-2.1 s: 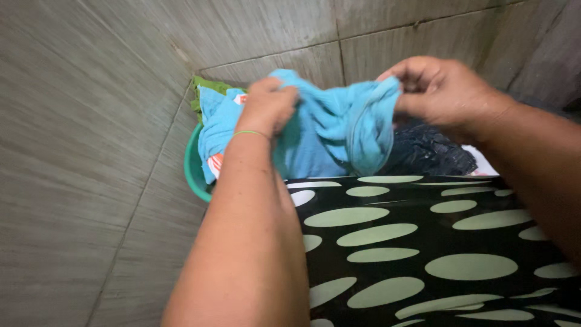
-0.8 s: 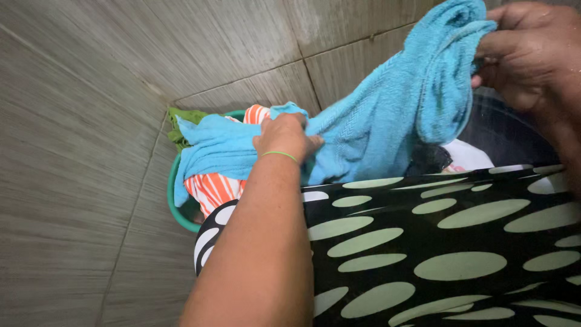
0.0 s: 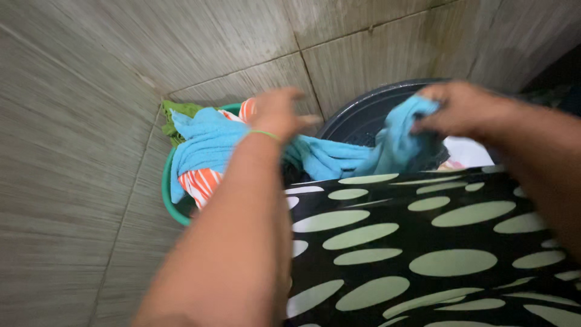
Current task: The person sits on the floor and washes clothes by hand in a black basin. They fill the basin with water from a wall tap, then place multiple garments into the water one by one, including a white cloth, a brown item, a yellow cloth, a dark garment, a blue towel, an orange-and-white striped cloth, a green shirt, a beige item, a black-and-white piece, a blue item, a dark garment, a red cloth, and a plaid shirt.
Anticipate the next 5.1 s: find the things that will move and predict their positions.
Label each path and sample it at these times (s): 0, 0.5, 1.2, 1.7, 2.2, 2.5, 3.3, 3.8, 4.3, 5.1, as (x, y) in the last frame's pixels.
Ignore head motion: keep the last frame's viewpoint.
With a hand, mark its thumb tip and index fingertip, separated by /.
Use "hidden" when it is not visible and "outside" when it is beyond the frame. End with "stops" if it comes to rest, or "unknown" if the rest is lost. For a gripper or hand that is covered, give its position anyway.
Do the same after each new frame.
light blue towel: (336, 156) (322, 157) (359, 140) (383, 127) (393, 135) (418, 120) (405, 123) stops
orange-and-white striped cloth: (202, 183) (202, 183) (202, 183) (202, 183) (202, 183) (202, 183) (252, 144) (218, 158) (297, 143) (311, 153)
left hand: (318, 123)/(303, 92) (236, 138)/(231, 128) (371, 117)/(371, 95) (345, 138)/(336, 117) (392, 119)/(393, 103) (312, 131)/(300, 109) (242, 142)/(234, 145) (314, 112)/(323, 99) (300, 166)/(264, 100) (284, 108)/(261, 99)
right hand: (416, 124)/(413, 117) (435, 94)/(444, 68) (374, 128)/(367, 114) (403, 72)/(398, 74) (384, 154)/(381, 131) (472, 66)/(473, 48) (402, 134)/(401, 101) (339, 168)/(329, 109) (343, 135)/(336, 107) (458, 116)/(474, 101)

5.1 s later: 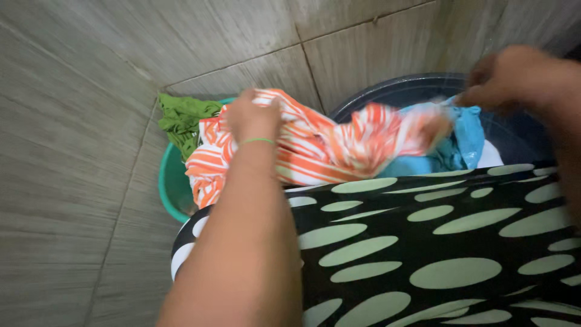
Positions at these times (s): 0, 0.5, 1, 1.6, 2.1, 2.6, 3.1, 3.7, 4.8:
orange-and-white striped cloth: (304, 145) (305, 148) (317, 138) (330, 147) (347, 153) (351, 156) (344, 158) (350, 139) (358, 128)
left hand: (279, 99)/(254, 90) (276, 140)/(266, 147) (334, 106)/(328, 105) (295, 113)/(295, 113) (237, 141)/(238, 146) (234, 152)/(235, 153) (244, 126)/(244, 123) (363, 123)/(354, 96) (357, 107)/(352, 98)
right hand: (460, 101)/(478, 84) (428, 124)/(430, 107) (407, 129)/(397, 101) (433, 115)/(432, 100) (432, 113)/(434, 104) (432, 123)/(433, 116) (404, 128)/(403, 117) (373, 129)/(365, 118) (370, 156)/(355, 108)

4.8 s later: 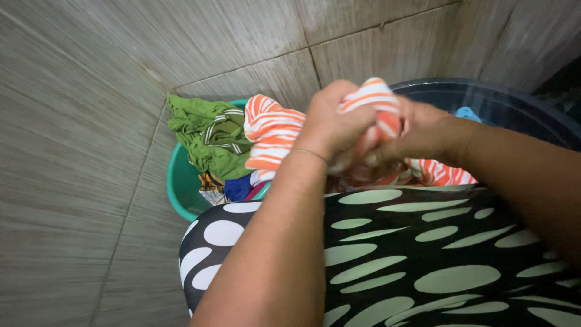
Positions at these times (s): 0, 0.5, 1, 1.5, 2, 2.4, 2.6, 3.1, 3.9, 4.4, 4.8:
orange-and-white striped cloth: (368, 132) (400, 134) (374, 158) (396, 151) (417, 124) (416, 150) (371, 169) stops
green shirt with striped trim: (211, 134) (211, 134) (211, 134) (211, 134) (211, 134) (211, 134) (211, 134) (211, 134) (137, 171) (166, 157) (176, 153)
left hand: (369, 110)/(364, 101) (292, 134)/(271, 107) (289, 136)/(280, 126) (388, 123)/(393, 105) (383, 147)/(370, 127) (357, 145)/(345, 133) (317, 125)/(312, 123) (313, 128)/(306, 130) (240, 150)/(224, 143) (241, 149)/(214, 139) (240, 152)/(230, 153)
right hand: (380, 160)/(367, 111) (439, 105)/(444, 84) (413, 137)/(413, 115) (396, 139)/(388, 110) (445, 73)/(447, 43) (445, 119)/(449, 105) (456, 107)/(459, 103) (407, 137)/(407, 131) (286, 154)/(285, 144) (294, 158)/(294, 150) (301, 158)/(302, 151)

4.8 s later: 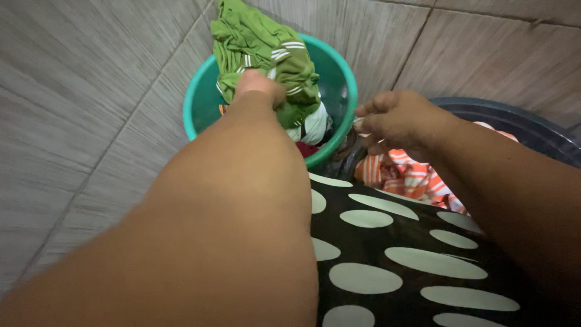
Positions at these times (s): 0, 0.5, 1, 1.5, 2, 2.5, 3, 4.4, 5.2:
green shirt with striped trim: (268, 62) (389, 122) (451, 98) (566, 83) outside (485, 150) outside (557, 168) (557, 168)
beige garment: hidden (321, 68) (321, 68) (321, 68) (321, 68) (321, 68) (321, 68) (294, 78) (386, 88)
left hand: (279, 94)/(267, 91) (404, 51)/(400, 43) (326, 117)/(326, 65) (430, 72)/(423, 67) (571, 109)/(527, 78) (373, 126)/(370, 103) (554, 126)/(541, 99) (290, 82)/(266, 70) (380, 68)/(368, 76)
right hand: (361, 127)/(359, 119) (383, 109)/(397, 69) (444, 79)/(447, 67) (550, 69)/(551, 66) outside (526, 133)/(522, 122) (576, 102)/(567, 82) (414, 150)/(409, 137) (421, 145)/(412, 130)

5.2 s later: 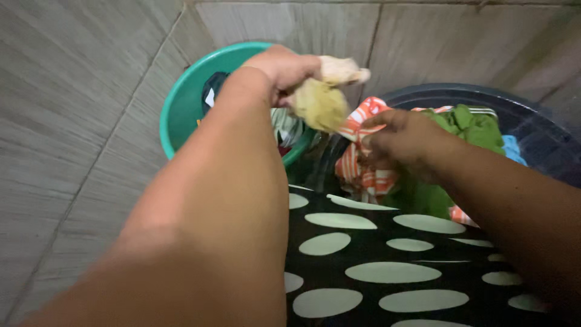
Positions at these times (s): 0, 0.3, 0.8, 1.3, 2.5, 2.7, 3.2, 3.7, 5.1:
orange-and-white striped cloth: (365, 159) (365, 159) (365, 159) (365, 159) (365, 159) (365, 159) (365, 159) (365, 159) (411, 147)
green shirt with striped trim: (458, 136) (458, 136) (458, 136) (458, 136) (458, 136) (458, 136) (458, 136) hidden (451, 186)
beige garment: (325, 93) (402, 127) (346, 178) stops
black-and-white garment: (216, 91) (216, 91) (216, 91) (238, 106) (312, 104) (374, 114) (404, 106) (461, 129) hidden
left hand: (320, 75)/(314, 83) (403, 123)/(390, 126) (327, 75)/(321, 79) (287, 107)/(278, 99) (328, 91)/(316, 83) (404, 98)/(400, 86) (366, 71)/(333, 61) (421, 94)/(399, 119) (371, 147)/(356, 136)
right hand: (368, 144)/(361, 130) (404, 126)/(390, 111) (431, 132)/(432, 107) (389, 171)/(390, 147) (367, 159)/(365, 122) (377, 153)/(381, 108) (405, 116)/(404, 100) (489, 70)/(503, 77) (465, 179)/(473, 172)

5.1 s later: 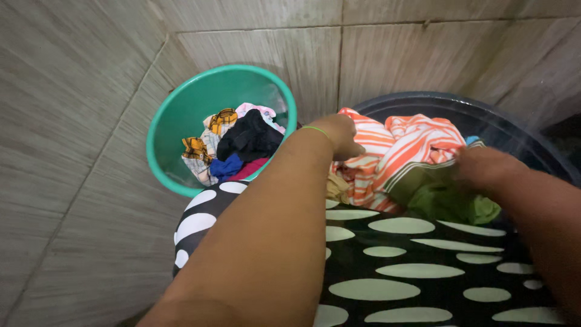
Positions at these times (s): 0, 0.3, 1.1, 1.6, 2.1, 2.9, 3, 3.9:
orange-and-white striped cloth: (395, 153) (358, 145) (359, 161) stops
green shirt with striped trim: (440, 191) (420, 197) stops
bunch of blue and black clothes: (234, 154) (234, 154) (243, 134) (243, 143) (301, 111) (426, 160) (420, 147) (420, 147)
black garment: (261, 134) (261, 134) (261, 134) (261, 134) (261, 134) (261, 134) (261, 134) (269, 122)
left hand: (359, 153)/(346, 142) (332, 135)/(320, 128) (258, 137)/(243, 117) (243, 146)/(238, 144) (315, 82)/(314, 83) (369, 104)/(367, 91) (342, 95)/(340, 90) (284, 123)/(264, 101)
right hand: (454, 184)/(462, 177) (373, 166)/(369, 147) (320, 148)/(318, 135) (330, 155)/(326, 149) (362, 90)/(345, 108) (444, 124)/(444, 119) (423, 129)/(423, 124) (319, 146)/(316, 121)

